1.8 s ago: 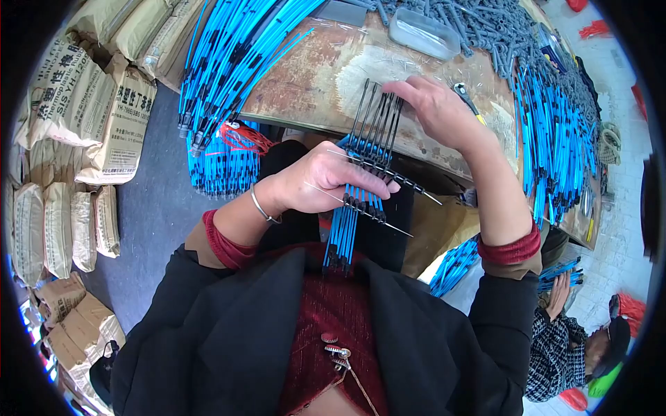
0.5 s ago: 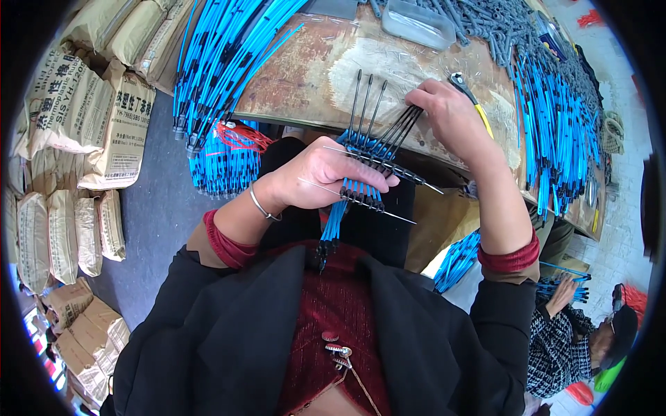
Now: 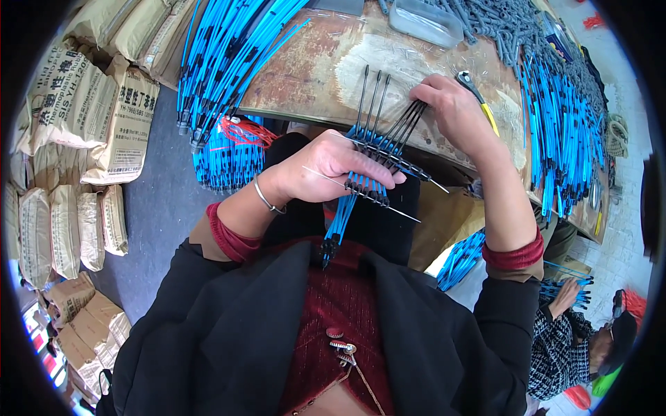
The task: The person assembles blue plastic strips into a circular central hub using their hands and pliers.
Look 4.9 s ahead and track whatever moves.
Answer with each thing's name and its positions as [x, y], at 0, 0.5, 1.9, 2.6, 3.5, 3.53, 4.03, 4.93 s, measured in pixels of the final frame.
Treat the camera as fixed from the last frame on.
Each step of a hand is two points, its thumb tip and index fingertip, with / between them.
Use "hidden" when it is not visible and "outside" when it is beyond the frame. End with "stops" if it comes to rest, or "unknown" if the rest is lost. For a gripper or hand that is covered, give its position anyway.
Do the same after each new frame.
wired bunch of blue and black strips: [364, 172] [363, 167] [360, 165] [357, 167] [316, 241] [320, 232] [357, 201] [358, 207]
left hand: [373, 196]/[389, 188] [371, 187]/[388, 181] [366, 190]/[385, 182] [363, 189]/[382, 182] [327, 249]/[334, 249] [328, 246]/[335, 244] [368, 215]/[377, 212] [326, 209]/[322, 198]
right hand: [436, 103]/[419, 94] [427, 98]/[408, 86] [412, 105]/[394, 91] [401, 100]/[377, 86] [336, 223]/[320, 216] [338, 222]/[322, 214] [349, 216]/[361, 183] [339, 209]/[365, 194]

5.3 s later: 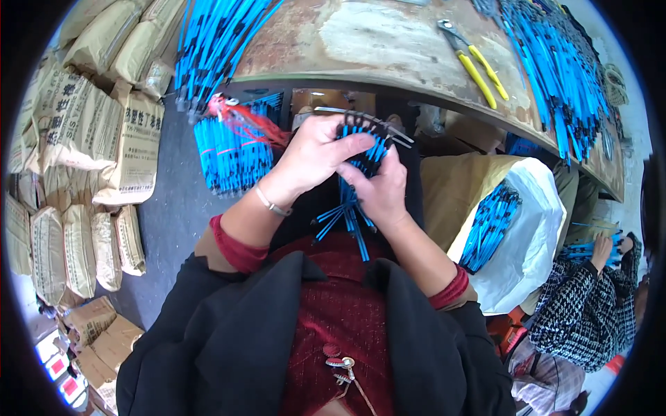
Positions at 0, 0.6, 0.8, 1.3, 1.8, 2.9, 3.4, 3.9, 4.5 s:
wired bunch of blue and black strips: [362, 161] [354, 148] [355, 149] [358, 159] [360, 155] [354, 156] [348, 155] stops
gray plastic hub: hidden hidden hidden hidden hidden [312, 98] [321, 103] [327, 99] [329, 103]
left hand: [368, 145]/[375, 135] [322, 125]/[325, 103] [286, 126]/[290, 68] [407, 354]/[544, 131] outside [296, 97]/[313, 72] [309, 105]/[324, 78] [333, 127]/[329, 80] [328, 126]/[325, 87]
right hand: [340, 163]/[365, 137] [338, 153]/[358, 137] [338, 150]/[358, 137] [344, 156]/[363, 150] [345, 153]/[361, 144] [341, 151]/[357, 139] [334, 150]/[352, 138] [335, 145]/[353, 132] [339, 145]/[353, 133]

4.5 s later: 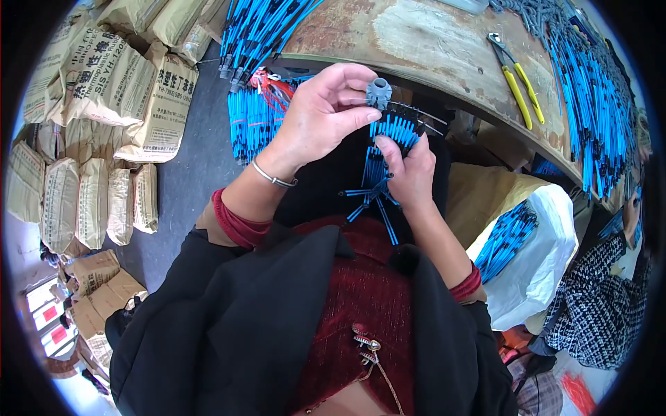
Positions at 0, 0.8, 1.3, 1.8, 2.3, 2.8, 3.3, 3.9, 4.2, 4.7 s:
wired bunch of blue and black strips: [387, 144] [378, 139] [375, 145] [372, 157] [375, 151] [374, 157] [368, 156] [371, 144] [361, 141] [355, 143]
gray plastic hub: [379, 94] [368, 81] [361, 93] [357, 109] [359, 110] [360, 110] [358, 109] [371, 77] [355, 81] [342, 90]
left hand: [374, 115]/[377, 77] [370, 104]/[366, 70] [361, 109]/[363, 79] [351, 126]/[368, 93] unknown
right hand: [380, 136]/[394, 126] [375, 123]/[391, 118] [378, 123]/[384, 118] [374, 134]/[372, 134] [377, 126]/[380, 127] [369, 136]/[377, 136] [366, 140]/[361, 141] [373, 114]/[375, 111] [371, 116]/[380, 108] [356, 127]/[369, 107]

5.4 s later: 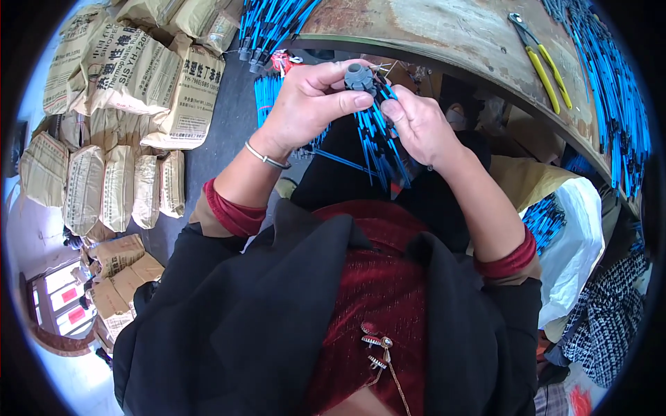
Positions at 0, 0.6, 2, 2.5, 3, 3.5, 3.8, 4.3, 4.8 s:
wired bunch of blue and black strips: [376, 135] [368, 144] [378, 144] [381, 148] [405, 140] [398, 152] [388, 153] [387, 164] [388, 166]
gray plastic hub: [358, 78] [347, 80] [346, 88] [352, 91] [376, 82] [400, 95] [403, 88] [411, 96] [416, 90]
yellow-handled pliers: [538, 55] [538, 55] [538, 55] [538, 55] [549, 63] [558, 45] [508, 109] [486, 108] [482, 112]
left hand: [368, 92]/[375, 69] [372, 97]/[368, 75] [376, 99]/[378, 89] [381, 102]/[379, 92] [410, 95]/[403, 91] [432, 119]/[435, 94] [436, 130]/[432, 92] [447, 164]/[440, 102] [454, 154]/[436, 93]
right hand: [382, 101]/[387, 106] [379, 113]/[379, 101] [396, 110]/[390, 107] [393, 111]/[384, 91] [549, 95]/[557, 84] [550, 63]/[558, 54] [498, 146]/[511, 86] [537, 137]/[487, 79] [536, 150]/[488, 93]

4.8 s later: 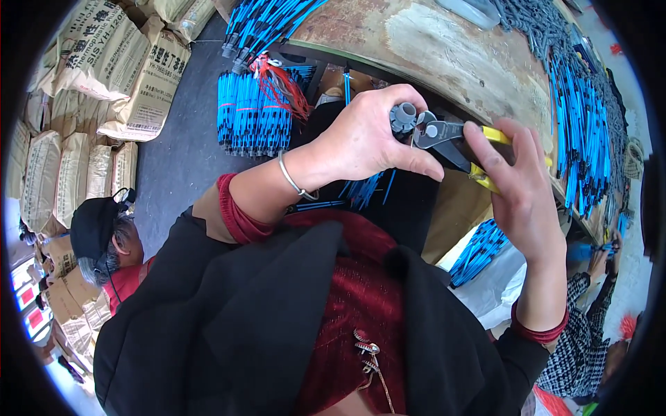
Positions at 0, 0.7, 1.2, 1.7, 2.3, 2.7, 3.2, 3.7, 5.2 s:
wired bunch of blue and black strips: [366, 185] [369, 178] [370, 178] [374, 177] [378, 195] [383, 200] [384, 181] [375, 182] [379, 179]
gray plastic hub: [403, 116] [399, 113] [401, 117] [406, 113] [413, 153] [412, 163] [411, 129] [398, 134] [409, 126]
yellow-handled pliers: [461, 146] [440, 155] [464, 157] [456, 158] [452, 211] [447, 231] [461, 176] [437, 203] [457, 177]
left hand: [429, 179]/[420, 121] [435, 171]/[427, 120] [431, 179]/[420, 132] [444, 164]/[423, 126] [419, 213]/[438, 175] [415, 214]/[434, 183] [431, 179]/[439, 146] [408, 188]/[425, 152] [431, 169]/[428, 145]
right hand: [502, 180]/[470, 131] [453, 181]/[449, 142] [487, 168]/[477, 147] [460, 178]/[466, 149] [447, 266]/[430, 212] [449, 283]/[416, 243] [476, 212]/[481, 166] [441, 261]/[418, 225] [462, 207]/[460, 170]

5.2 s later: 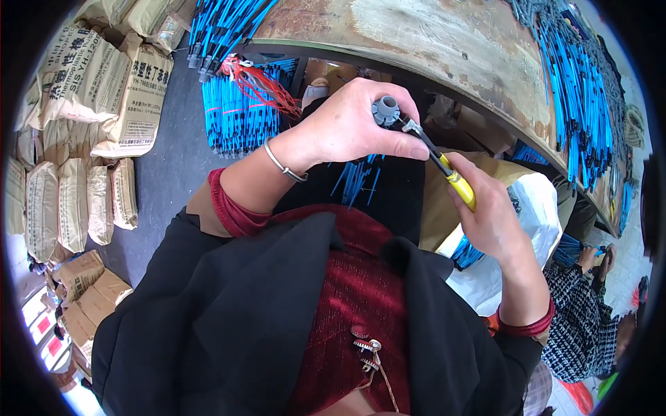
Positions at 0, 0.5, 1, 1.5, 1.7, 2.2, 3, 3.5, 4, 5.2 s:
gray plastic hub: [385, 110] [390, 122] [378, 97] [362, 100] [363, 103] [359, 108] [366, 110] [370, 114] [367, 112] [379, 122]
yellow-handled pliers: [441, 161] [450, 168] [502, 157] [463, 114] [406, 107] [427, 157] [425, 157] [420, 171] [422, 103] [424, 174]
left hand: [414, 155]/[409, 129] [417, 160]/[413, 137] [405, 141]/[415, 98] [380, 151]/[399, 103] [387, 147]/[397, 108] [387, 159]/[393, 120] [395, 161]/[394, 127] [392, 169]/[401, 125] [393, 172]/[399, 124] [391, 185]/[404, 148]
right hand: [454, 191]/[448, 152] [465, 197]/[459, 186] [456, 175]/[457, 139] [423, 149]/[449, 100] [399, 141]/[413, 88] [454, 182]/[452, 137] [453, 181]/[436, 138] [437, 194]/[437, 152] [391, 138]/[416, 87] [431, 229]/[426, 175]

